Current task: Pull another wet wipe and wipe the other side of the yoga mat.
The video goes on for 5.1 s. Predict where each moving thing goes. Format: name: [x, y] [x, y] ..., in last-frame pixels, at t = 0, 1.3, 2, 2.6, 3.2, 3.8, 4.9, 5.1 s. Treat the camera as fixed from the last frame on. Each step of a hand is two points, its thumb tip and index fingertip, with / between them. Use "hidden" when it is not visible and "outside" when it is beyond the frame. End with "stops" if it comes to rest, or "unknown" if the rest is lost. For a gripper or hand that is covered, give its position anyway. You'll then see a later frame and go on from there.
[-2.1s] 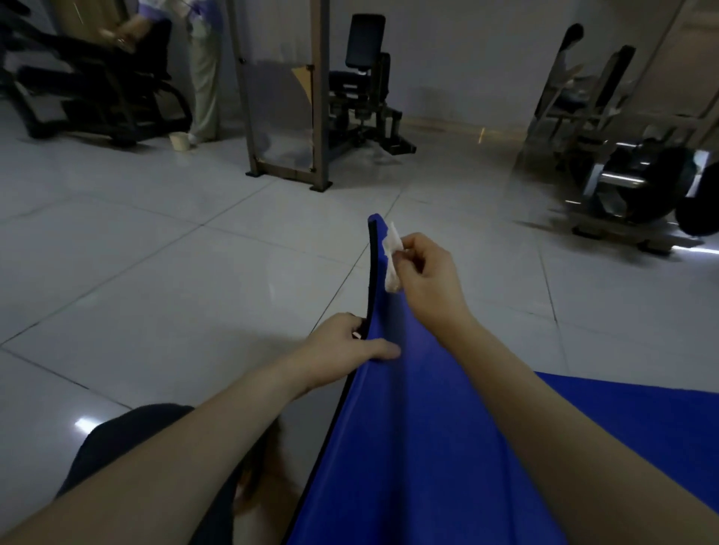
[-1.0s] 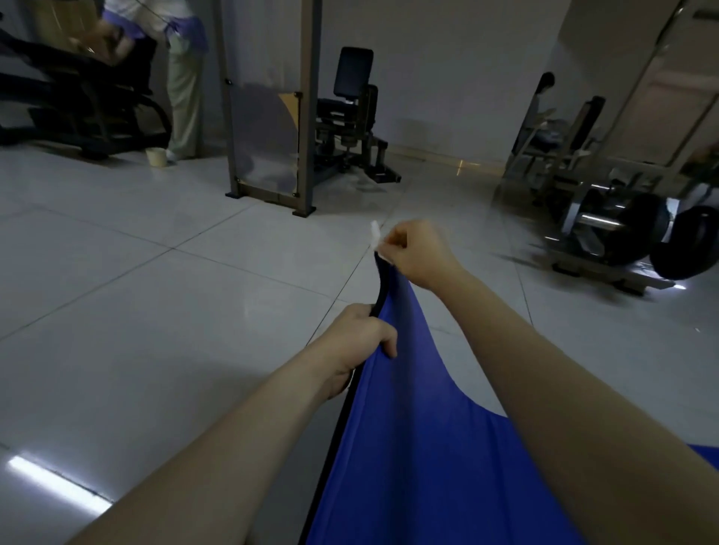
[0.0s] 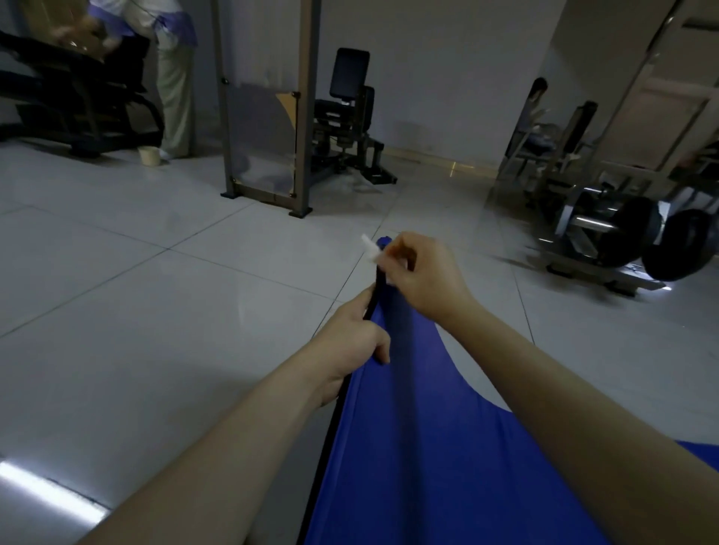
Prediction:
blue yoga mat: [461, 466] [462, 483] [466, 497] [465, 504] [471, 509] [463, 510] [470, 531] [468, 540]
white wet wipe: [372, 248] [388, 255] [395, 267] [391, 275] [396, 298] [398, 313] [396, 346] [386, 383]
left hand: [381, 357]/[398, 285] [382, 358]/[401, 295] [395, 367]/[403, 293] [395, 362]/[410, 297] [398, 363]/[414, 309] [382, 274]/[416, 313] [402, 271]/[422, 314] [418, 303]/[425, 332]
right hand: [375, 255]/[383, 262] [383, 270]/[382, 278] [395, 271]/[398, 274] [389, 276]/[386, 276] [394, 302]/[395, 305] [398, 316]/[396, 322] [398, 355]/[389, 357] [381, 395]/[380, 398]

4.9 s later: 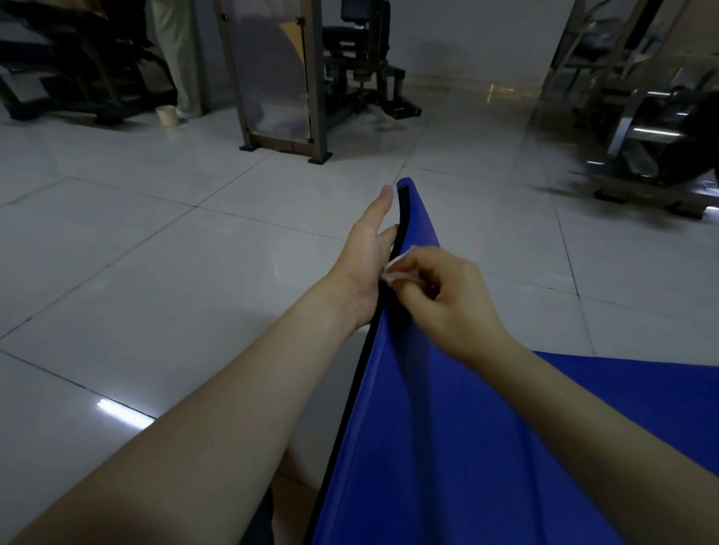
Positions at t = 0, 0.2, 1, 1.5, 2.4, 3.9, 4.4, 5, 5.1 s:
blue yoga mat: [472, 438] [469, 446] [549, 530] [479, 437] [626, 513] outside outside outside outside
white wet wipe: [393, 267] [381, 302] [451, 248] [389, 211] [385, 345] [324, 420] [326, 416] [273, 500] [255, 523]
left hand: [396, 187]/[427, 238] [417, 222]/[429, 254] [437, 267]/[457, 277] [385, 251]/[408, 259] [408, 264]/[429, 272] [391, 308]/[395, 325] [380, 303]/[387, 319] [369, 299]/[376, 313] [372, 296]/[379, 308]
right hand: [395, 276]/[387, 279] [377, 314]/[375, 318] [452, 237]/[439, 246] [387, 206]/[391, 219] [382, 342]/[386, 353] [324, 418]/[329, 443] [322, 414]/[304, 415] [264, 494]/[243, 489] [244, 514]/[231, 507]

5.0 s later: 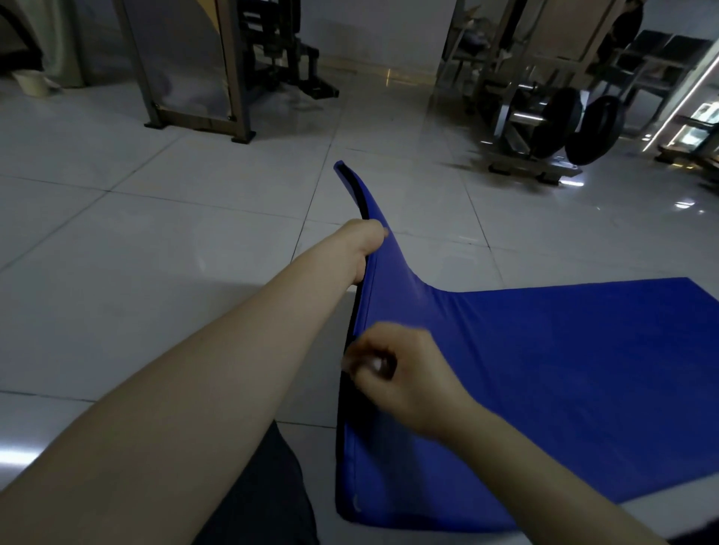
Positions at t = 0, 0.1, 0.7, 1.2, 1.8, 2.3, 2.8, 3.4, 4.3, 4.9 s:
blue yoga mat: [517, 376] [515, 379] [543, 369] [543, 366] [530, 369] [519, 369] [513, 373] [539, 366] [530, 368] [478, 302]
white wet wipe: [371, 364] [367, 376] [377, 321] [403, 272] [381, 298] [368, 312] [368, 324] [390, 282] [361, 322] [339, 303]
left hand: [384, 236]/[390, 247] [387, 233]/[389, 244] [401, 255]/[395, 262] [398, 260]/[395, 258] [389, 245]/[380, 243] [384, 249]/[378, 248] [383, 249]/[378, 245] [396, 268]/[397, 272] [380, 249]/[376, 246] [359, 168]/[357, 159]
right hand: [362, 362]/[347, 363] [359, 371]/[344, 374] [379, 320]/[381, 332] [403, 270]/[396, 271] [372, 298]/[360, 301] [358, 314]/[348, 318] [354, 325]/[346, 330] [392, 281]/[387, 284] [362, 315]/[367, 320] [341, 298]/[346, 308]

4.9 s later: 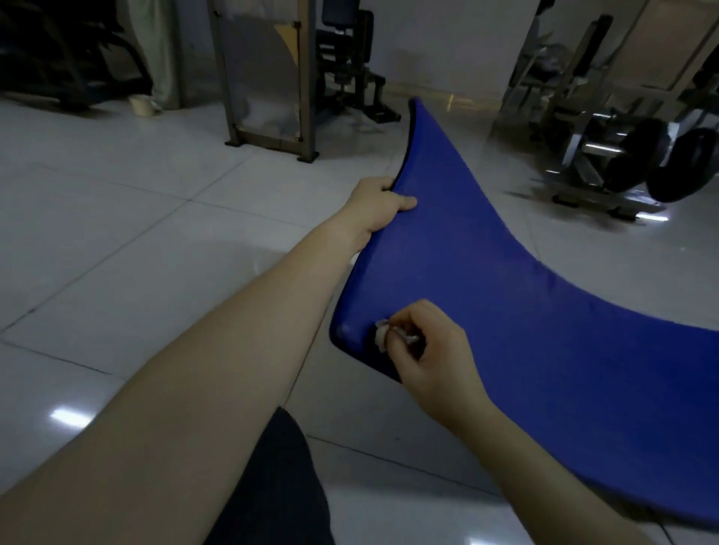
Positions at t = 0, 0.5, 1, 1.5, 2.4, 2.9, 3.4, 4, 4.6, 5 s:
blue yoga mat: [528, 343] [430, 351] [401, 355] [401, 355] [401, 355] [401, 355] [401, 355] [401, 355] [390, 332] [345, 341]
white wet wipe: [386, 335] [352, 376] [331, 394] [271, 414] [305, 422] [272, 417] [322, 429] [340, 432] [259, 351] [205, 392]
left hand: [416, 203]/[415, 193] [325, 335]/[308, 321] [330, 392]/[333, 403] [269, 409]/[272, 424] [307, 420]/[300, 422] [269, 416]/[264, 418] [321, 425]/[316, 426] [339, 424]/[340, 433] [250, 342]/[244, 351] [202, 378]/[192, 397]
right hand: [388, 330]/[393, 340] [353, 373]/[360, 375] [345, 395]/[335, 399] [382, 435]/[389, 390] [380, 433]/[388, 391] [379, 432]/[387, 391] [380, 434]/[388, 393] [425, 454]/[417, 401] [338, 409]/[336, 364] [331, 412]/[326, 364]

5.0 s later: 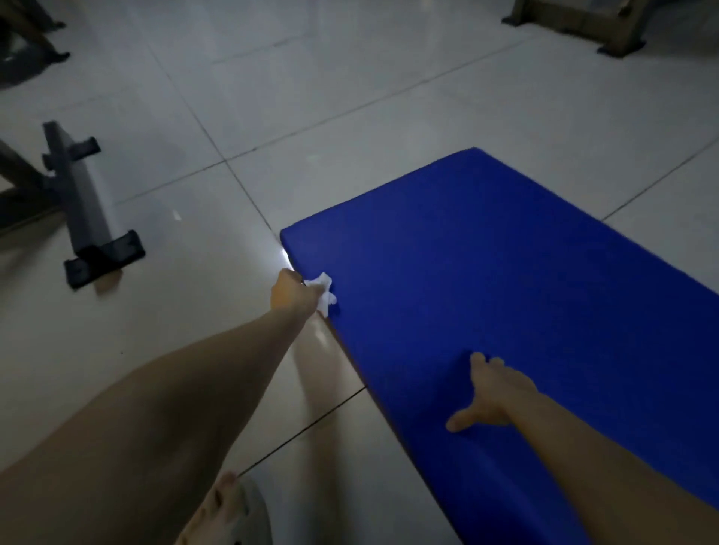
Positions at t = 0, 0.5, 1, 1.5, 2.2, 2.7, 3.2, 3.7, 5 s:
white wet wipe: [322, 293] [327, 298] [326, 289] [338, 303] [346, 319] [414, 419] [447, 464] [421, 418] [394, 389]
left hand: [325, 276]/[310, 290] [328, 299]/[325, 301] [323, 291]/[324, 291] [337, 308]/[335, 305] [351, 325]/[347, 323] [417, 420]/[414, 420] [445, 463]/[447, 461] [424, 417]/[423, 419] [393, 386]/[387, 380]
right hand: [446, 425]/[478, 353] [440, 428]/[471, 361] [443, 429]/[471, 371] [439, 427]/[468, 374] [441, 428]/[469, 374] [440, 427]/[468, 371] [439, 427]/[468, 369] [443, 428]/[471, 372] [446, 422]/[478, 391]

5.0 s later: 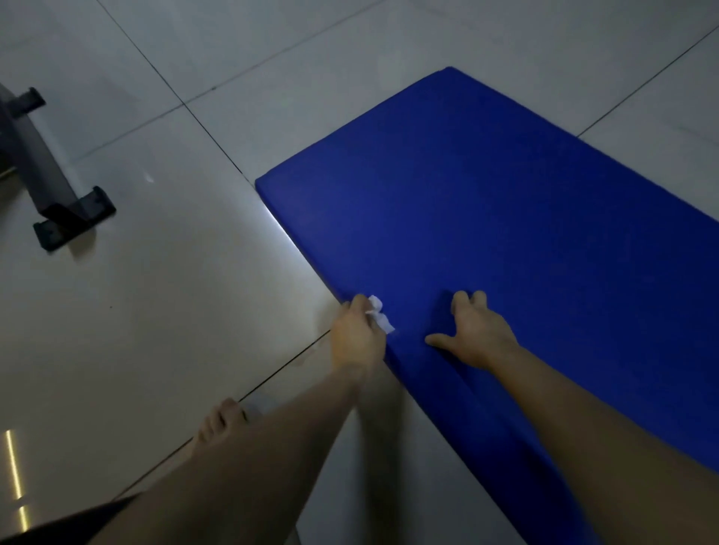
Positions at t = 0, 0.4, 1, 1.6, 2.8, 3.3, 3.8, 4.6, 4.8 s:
blue yoga mat: [517, 281] [534, 305] [554, 271] [449, 260] [434, 250] stops
white wet wipe: [377, 314] [415, 366] [410, 292] [296, 268] [301, 261] [337, 294] [381, 350] [396, 365] [316, 273]
left hand: [376, 311]/[371, 306] [409, 353]/[404, 360] [417, 293]/[400, 284] [301, 269]/[282, 260] [303, 261]/[295, 267] [338, 303]/[330, 297] [387, 355]/[377, 351] [399, 377]/[395, 372] [315, 274]/[306, 267]
right hand: [427, 338]/[457, 309] [452, 370]/[480, 373] [453, 419]/[482, 375] [392, 386]/[431, 331] [387, 384]/[430, 322] [388, 385]/[427, 331] [392, 384]/[427, 342] stops

